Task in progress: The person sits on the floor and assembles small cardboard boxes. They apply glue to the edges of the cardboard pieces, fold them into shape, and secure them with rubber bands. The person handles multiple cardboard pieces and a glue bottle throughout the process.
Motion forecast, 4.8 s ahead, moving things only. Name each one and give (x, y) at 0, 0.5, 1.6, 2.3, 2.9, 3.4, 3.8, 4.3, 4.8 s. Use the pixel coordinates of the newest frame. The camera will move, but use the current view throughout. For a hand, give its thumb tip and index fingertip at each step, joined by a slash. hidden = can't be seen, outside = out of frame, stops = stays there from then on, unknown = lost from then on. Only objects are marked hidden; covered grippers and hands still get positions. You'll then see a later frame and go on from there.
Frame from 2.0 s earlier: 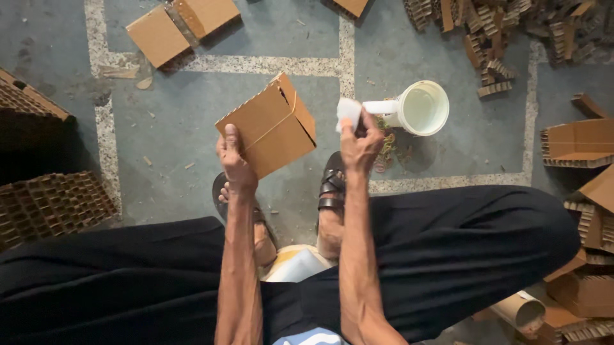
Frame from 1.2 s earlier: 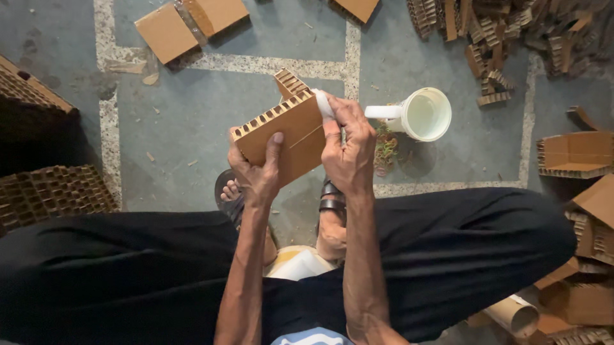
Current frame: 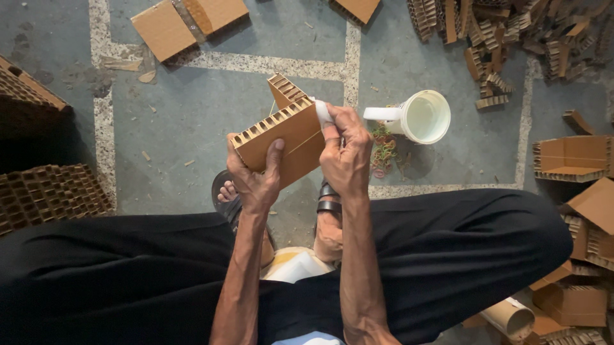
folded cardboard corner with rubber band: (283, 135) (265, 128) (266, 125) (273, 137) (269, 135) (273, 132) (292, 136) (299, 136) (299, 140)
small white foam pad: (322, 112) (307, 114) (351, 125) (319, 132) (319, 143) (348, 126) (335, 111) (340, 115) (342, 114)
left hand: (280, 140)/(259, 142) (250, 132)/(239, 129) (234, 130)/(227, 123) (252, 137)/(248, 131) (250, 137)/(241, 130) (258, 136)/(247, 133) (284, 146)/(265, 145) (296, 144)/(276, 142) (300, 150)/(277, 136)
right hand: (329, 123)/(322, 106) (323, 129)/(312, 103) (362, 137)/(361, 121) (316, 149)/(317, 117) (337, 154)/(321, 138) (363, 138)/(355, 118) (341, 127)/(337, 111) (347, 129)/(343, 119) (348, 125)/(342, 113)

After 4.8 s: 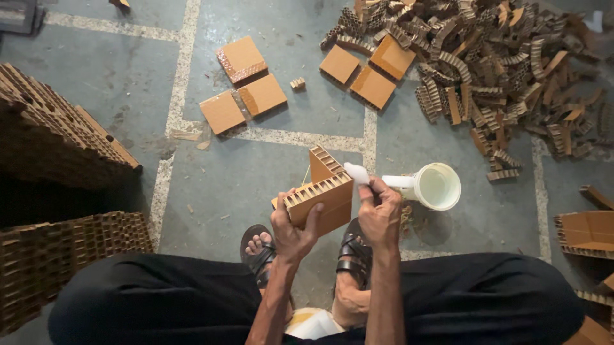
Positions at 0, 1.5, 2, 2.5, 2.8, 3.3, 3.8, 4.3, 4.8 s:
folded cardboard corner with rubber band: (319, 195) (314, 192) (311, 193) (303, 193) (299, 196) (299, 190) (298, 189) (295, 192) (306, 199)
small white foam pad: (357, 173) (349, 174) (345, 173) (336, 186) (325, 192) (333, 210) (352, 215) (332, 195) (349, 177)
left hand: (320, 203)/(300, 191) (308, 196)/(292, 196) (305, 198)/(290, 197) (276, 192)/(285, 183) (274, 190)/(284, 185) (266, 189)/(276, 181) (266, 189)/(279, 182) (273, 193)/(275, 188) (289, 202)/(265, 191)
right hand: (362, 182)/(357, 172) (356, 184)/(351, 175) (352, 185)/(347, 176) (356, 200)/(344, 179) (348, 206)/(330, 187) (361, 221)/(338, 202) (371, 216)/(358, 201) (351, 210)/(337, 192) (364, 190)/(359, 173)

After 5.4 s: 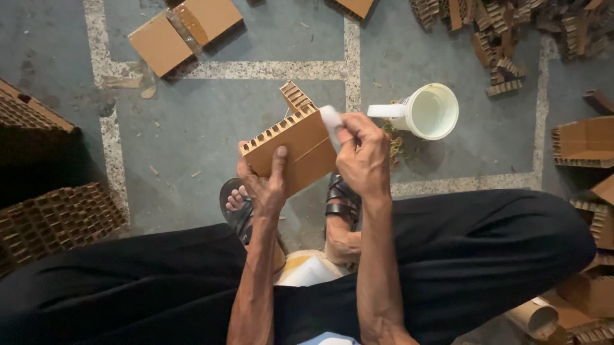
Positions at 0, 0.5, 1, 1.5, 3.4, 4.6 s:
folded cardboard corner with rubber band: (293, 146) (293, 144) (294, 145) (274, 132) (550, 35) hidden
small white foam pad: (331, 121) (328, 117) (329, 112) (314, 119) (300, 183) (300, 183)
three-panel honeycomb cardboard piece: (184, 29) (184, 29) (184, 29) (184, 29) (184, 29) (209, 41)
left hand: (281, 148)/(269, 149) (285, 149)/(267, 150) (289, 149)/(270, 152) (262, 139)/(247, 137) (195, 119)/(209, 121) (176, 42)/(159, 22)
right hand: (346, 128)/(340, 115) (338, 125)/(331, 114) (339, 120)/(331, 111) (325, 130)/(317, 115) (529, 124)/(514, 105) (347, 105)/(336, 99)

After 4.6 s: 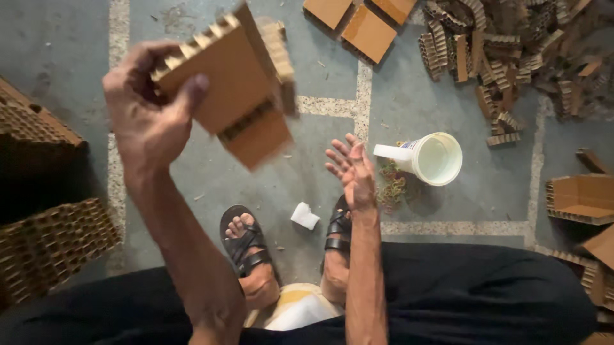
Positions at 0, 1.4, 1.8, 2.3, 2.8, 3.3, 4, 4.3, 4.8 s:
three-panel honeycomb cardboard piece: (235, 88) (258, 136) (269, 145) (270, 148) (278, 146) (276, 149) (286, 154) stops
thin rubber band: hidden hidden hidden hidden hidden hidden hidden (350, 159) (311, 160)
left hand: (199, 83)/(184, 61) (243, 116)/(230, 109) (252, 139)/(261, 121) (271, 143)/(278, 120) (284, 128)/(274, 118) (283, 134)/(265, 120) (292, 136)/(276, 123) (299, 141)/(283, 124) (299, 137)/(285, 123)
right hand: (360, 148)/(347, 138) (287, 159)/(293, 146) (295, 152)/(302, 140) (291, 154)/(298, 140) (284, 147)/(296, 137) (350, 167)/(353, 164) (357, 174)/(362, 173) (344, 153)/(343, 153) (316, 150)/(312, 152)

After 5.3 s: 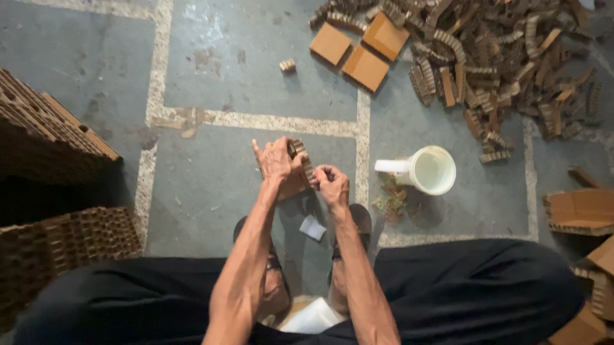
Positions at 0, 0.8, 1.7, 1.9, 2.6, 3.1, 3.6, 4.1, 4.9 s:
small white foam pad: (312, 227) (312, 227) (312, 227) (312, 227) (312, 227) (299, 224) (373, 149) (341, 149) (340, 152)
three-panel honeycomb cardboard piece: (298, 172) (284, 168) (292, 165) (293, 166) (275, 163) (281, 163) (293, 166) (305, 170) (307, 173)
thin rubber band: (315, 175) (281, 159) (298, 168) hidden hidden hidden (300, 167) (314, 175) (319, 179)
left hand: (304, 155)/(291, 143) (241, 158)/(249, 141) (303, 161)/(271, 125) (302, 160)/(271, 127) (305, 178)/(287, 168) (247, 165)/(260, 157) (274, 161)/(277, 160) (295, 168)/(290, 168) (303, 175)/(293, 172)
right hand: (318, 168)/(315, 169) (324, 157)/(318, 150) (304, 174)/(302, 156) (311, 198)/(309, 188) (307, 225)/(309, 212) (299, 229)/(306, 213) (374, 161)/(378, 150) (343, 158)/(340, 140) (347, 161)/(341, 148)

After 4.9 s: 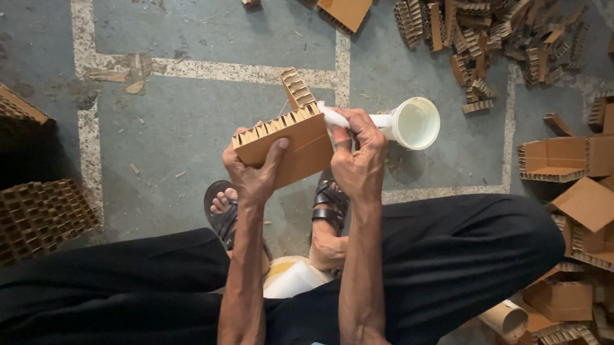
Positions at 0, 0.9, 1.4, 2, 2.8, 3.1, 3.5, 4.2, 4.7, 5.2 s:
small white foam pad: (334, 117) (322, 120) (351, 118) (331, 147) (330, 113) (337, 118) (334, 109) (330, 121) (321, 125) (317, 133)
three-panel honeycomb cardboard piece: (289, 138) (296, 150) (296, 135) (281, 133) (287, 137) (292, 140) (294, 140) (279, 133) (269, 134) (267, 134)
thin rubber band: (303, 145) (305, 142) (305, 140) (291, 142) (303, 147) (299, 146) (295, 145) (288, 142) (279, 146) (291, 113)
left hand: (284, 140)/(272, 137) (295, 143)/(283, 143) (273, 132)/(275, 129) (254, 135)/(255, 132) (276, 140)/(266, 137) (283, 147)/(273, 140) (285, 148)/(270, 139) (258, 141)/(251, 140) (243, 151)/(219, 142) (236, 157)/(212, 144)
right hand: (336, 124)/(329, 108) (338, 127)/(320, 113) (361, 125)/(362, 110) (353, 156)/(331, 136) (337, 127)/(330, 105) (346, 133)/(337, 113) (343, 122)/(337, 103) (335, 131)/(331, 113) (329, 137)/(318, 120) (336, 160)/(315, 129)

